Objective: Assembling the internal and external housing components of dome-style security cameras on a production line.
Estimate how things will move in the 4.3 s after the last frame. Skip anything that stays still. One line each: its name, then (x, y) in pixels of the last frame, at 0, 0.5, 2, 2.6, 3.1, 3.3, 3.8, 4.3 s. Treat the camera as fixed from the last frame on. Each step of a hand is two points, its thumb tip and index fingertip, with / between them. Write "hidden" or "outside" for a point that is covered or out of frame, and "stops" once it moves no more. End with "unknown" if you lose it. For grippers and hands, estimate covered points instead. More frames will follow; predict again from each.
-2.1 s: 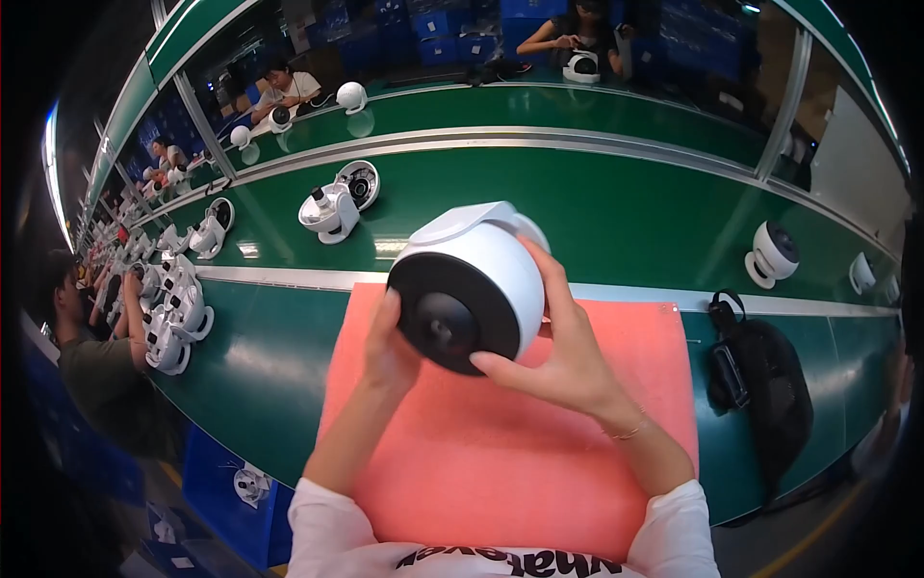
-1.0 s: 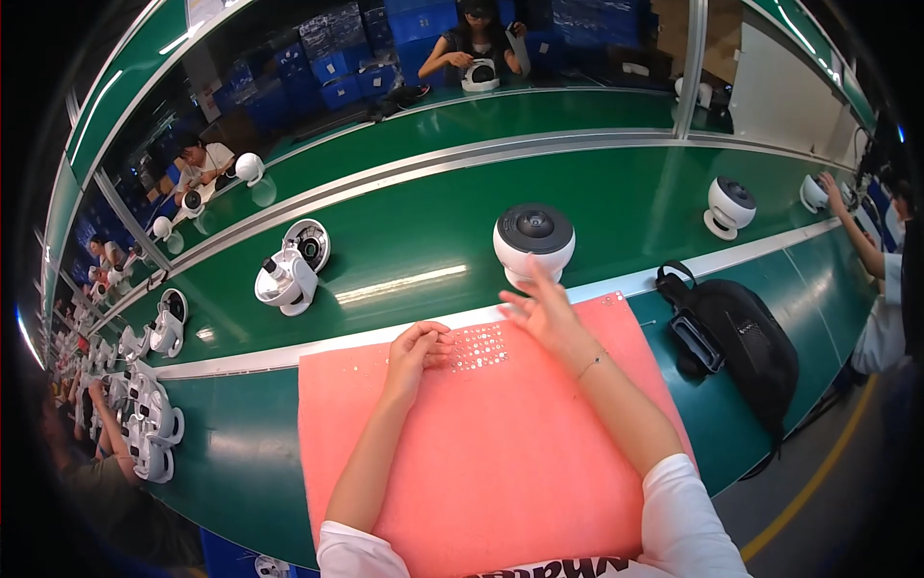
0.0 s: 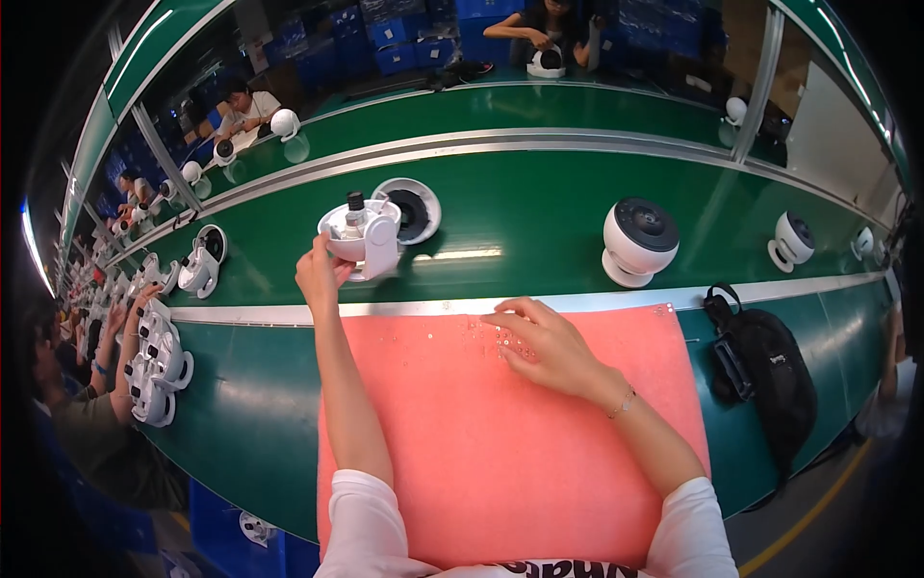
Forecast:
white dome camera with black face: (372, 233) (338, 298) (410, 453) (373, 454) (350, 451) (340, 451) (313, 448) (302, 448)
left hand: (320, 231)/(333, 245) (323, 229)/(345, 240) (389, 493)/(360, 438) (356, 476)/(329, 460) (340, 467)/(311, 456) (336, 462)/(306, 454) (316, 461)/(291, 448) (304, 466)/(280, 451)
right hand: (509, 352)/(488, 321) (536, 351)/(517, 332) (466, 471)/(490, 438) (413, 417)/(469, 435) (399, 413)/(458, 430) (391, 417)/(453, 431) (338, 475)/(316, 453) (321, 470)/(279, 432)

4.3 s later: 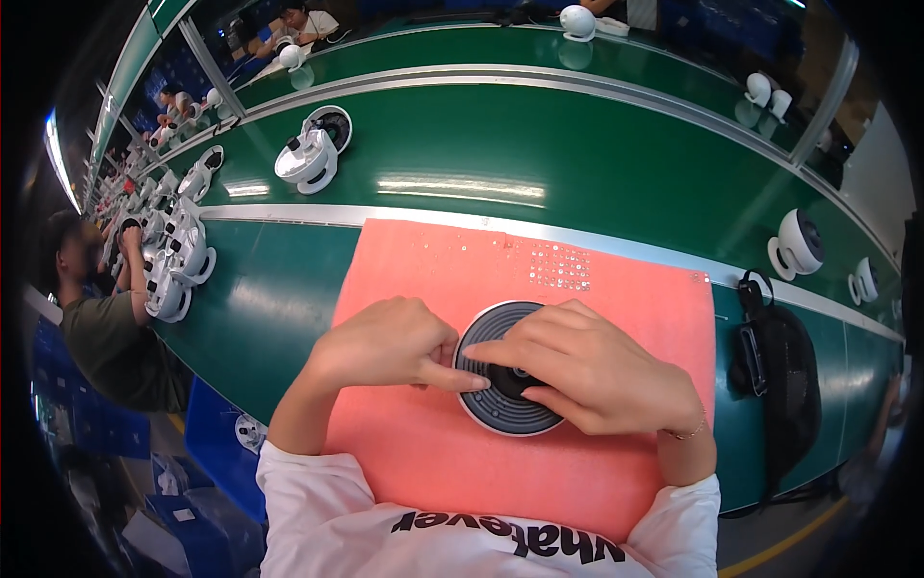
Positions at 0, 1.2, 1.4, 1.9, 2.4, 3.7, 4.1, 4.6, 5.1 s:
white dome camera with black face: (517, 367) (556, 300) (530, 232) (618, 172) (574, 174) (650, 183) (665, 186) stops
white dome camera with black face: (312, 150) (312, 150) (312, 150) (312, 150) (312, 150) (402, 132) (451, 170) (408, 200) (418, 331)
left hand: (479, 390)/(427, 373) (443, 367)/(442, 236) (346, 272)/(418, 170) (405, 162)/(471, 117) unknown
right hand: (527, 392)/(489, 350) (527, 375)/(570, 191) (464, 355)/(558, 172) (523, 263)/(633, 138) (470, 273)/(551, 142) (657, 182)/(670, 199) (556, 271)/(534, 209) (557, 287)/(526, 283) (484, 313)/(486, 249)

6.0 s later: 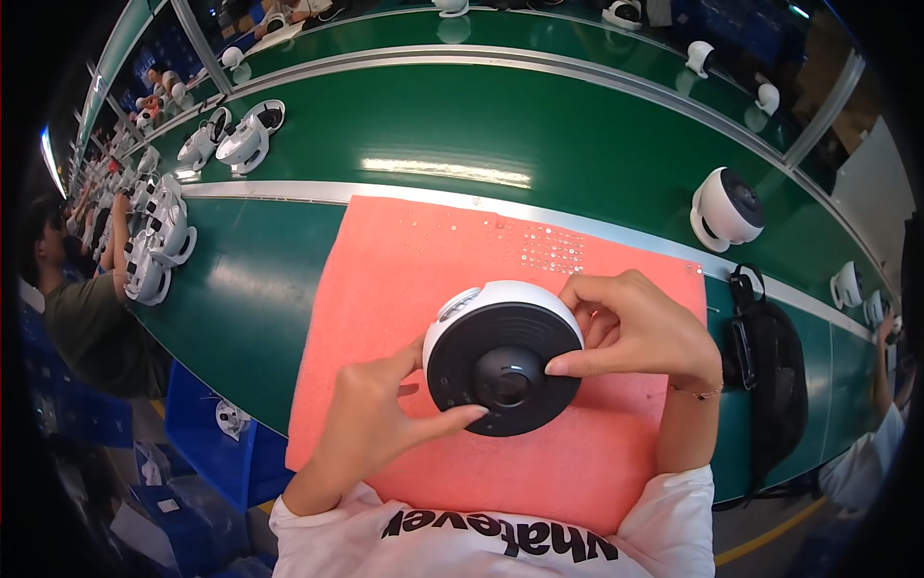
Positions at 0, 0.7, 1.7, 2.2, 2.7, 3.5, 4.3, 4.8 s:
white dome camera with black face: (504, 358) (497, 361) (485, 378) (483, 384) (485, 382) (478, 393) (464, 379) (448, 360)
left hand: (479, 415)/(450, 341) (453, 387)/(406, 386) (449, 499)/(436, 456) (438, 501)/(444, 443) (444, 497)/(433, 450) (444, 451)/(421, 415) (439, 445)/(410, 403) (419, 384)/(376, 391)
right hand: (559, 368)/(566, 330) (520, 303)/(527, 290) (540, 493)/(534, 419) (525, 503)/(531, 441) (522, 501)/(539, 433) (515, 483)/(566, 344) (534, 433)/(552, 365) (504, 298)/(531, 333)

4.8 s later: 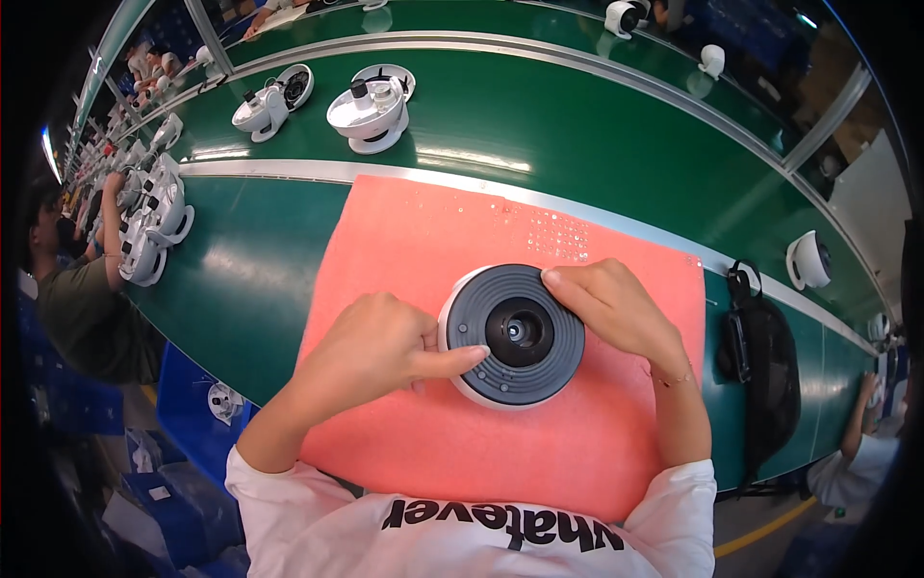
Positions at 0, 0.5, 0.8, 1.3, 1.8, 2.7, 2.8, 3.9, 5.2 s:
white dome camera with black face: (511, 335) (498, 330) (485, 336) (470, 336) (458, 330) (400, 323) (398, 319) (276, 76) (665, 126)
white dome camera with black face: (371, 108) (371, 108) (371, 108) (371, 108) (371, 108) (371, 108) (371, 108) hidden (514, 96)
left hand: (467, 359)/(420, 368) (462, 344)/(406, 365) (447, 347)/(392, 365) (441, 351)/(385, 364) (434, 347)/(377, 359) (394, 403)/(378, 259) (393, 402)/(375, 256) (221, 142)/(346, 67) (505, 111)/(495, 108)
right hand: (550, 275)/(567, 310) (542, 269)/(552, 298) (535, 290)/(555, 305) (489, 365)/(449, 321) (473, 359)/(464, 302) (400, 367)/(452, 251) (398, 365)/(449, 246) (293, 231)/(387, 34) (674, 133)/(675, 162)

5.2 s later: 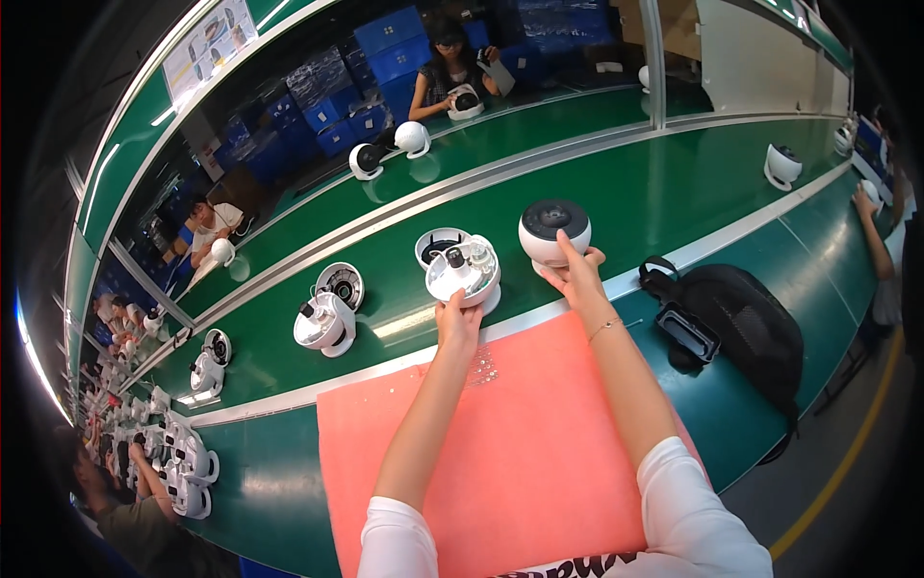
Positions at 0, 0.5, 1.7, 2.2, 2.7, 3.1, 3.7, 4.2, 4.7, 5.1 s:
white dome camera with black face: (554, 234) (553, 256) stops
white dome camera with black face: (461, 272) (409, 330) (396, 462) (407, 472) (378, 487) (363, 488) (337, 494) (253, 481) (175, 416) (259, 365)
left hand: (462, 286)/(451, 284) (327, 327)/(357, 315) (428, 510)/(379, 463) (394, 495)/(382, 445) (382, 515)/(365, 503) (371, 510)/(347, 517) (360, 513)/(343, 517) (318, 530)/(280, 448) (232, 401)/(260, 362) (279, 341)/(315, 330)
right hand: (561, 233)/(576, 243) (519, 310)/(471, 265) (402, 442)/(396, 423) (447, 451)/(449, 431) (411, 450)/(443, 455) (393, 440)/(435, 450) (357, 475)/(367, 441) (310, 520)/(306, 434) (262, 427)/(272, 348) (342, 342)/(363, 333)

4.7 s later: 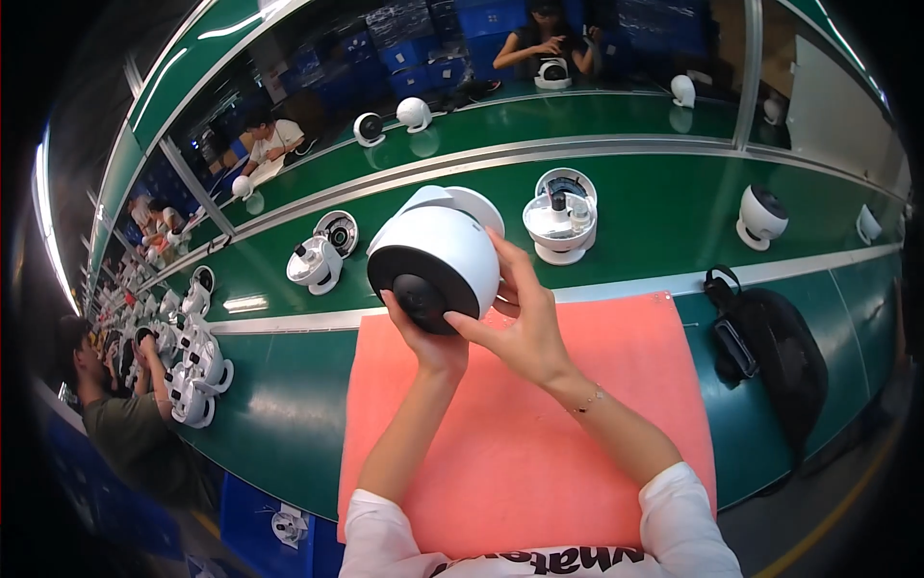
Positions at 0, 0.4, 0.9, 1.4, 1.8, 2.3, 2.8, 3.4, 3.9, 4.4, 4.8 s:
white dome camera with black face: (435, 262) (475, 243) stops
white dome camera with black face: (560, 217) (560, 217) (580, 212) (526, 199) (424, 383) (395, 403) (382, 416) (373, 405) (361, 403) (322, 405) (326, 408)
left hand: (381, 291)/(420, 253) (436, 238)/(466, 239) (491, 283)/(481, 278) (383, 337)/(446, 331) (364, 406)/(394, 403) (347, 420)/(388, 413) (416, 489)/(405, 432) (387, 418)/(380, 405) (373, 410)/(348, 415) (354, 413)/(329, 414) (344, 416)/(367, 403)
right hand: (454, 322)/(497, 228) (522, 251)/(523, 252) (585, 234)/(602, 234) (595, 230)/(581, 208) (508, 332)/(486, 330) (376, 491)/(345, 426) (444, 490)/(404, 435) (429, 400)/(449, 368) (406, 353)/(444, 373) (368, 420)/(374, 376) (362, 384)/(385, 372)

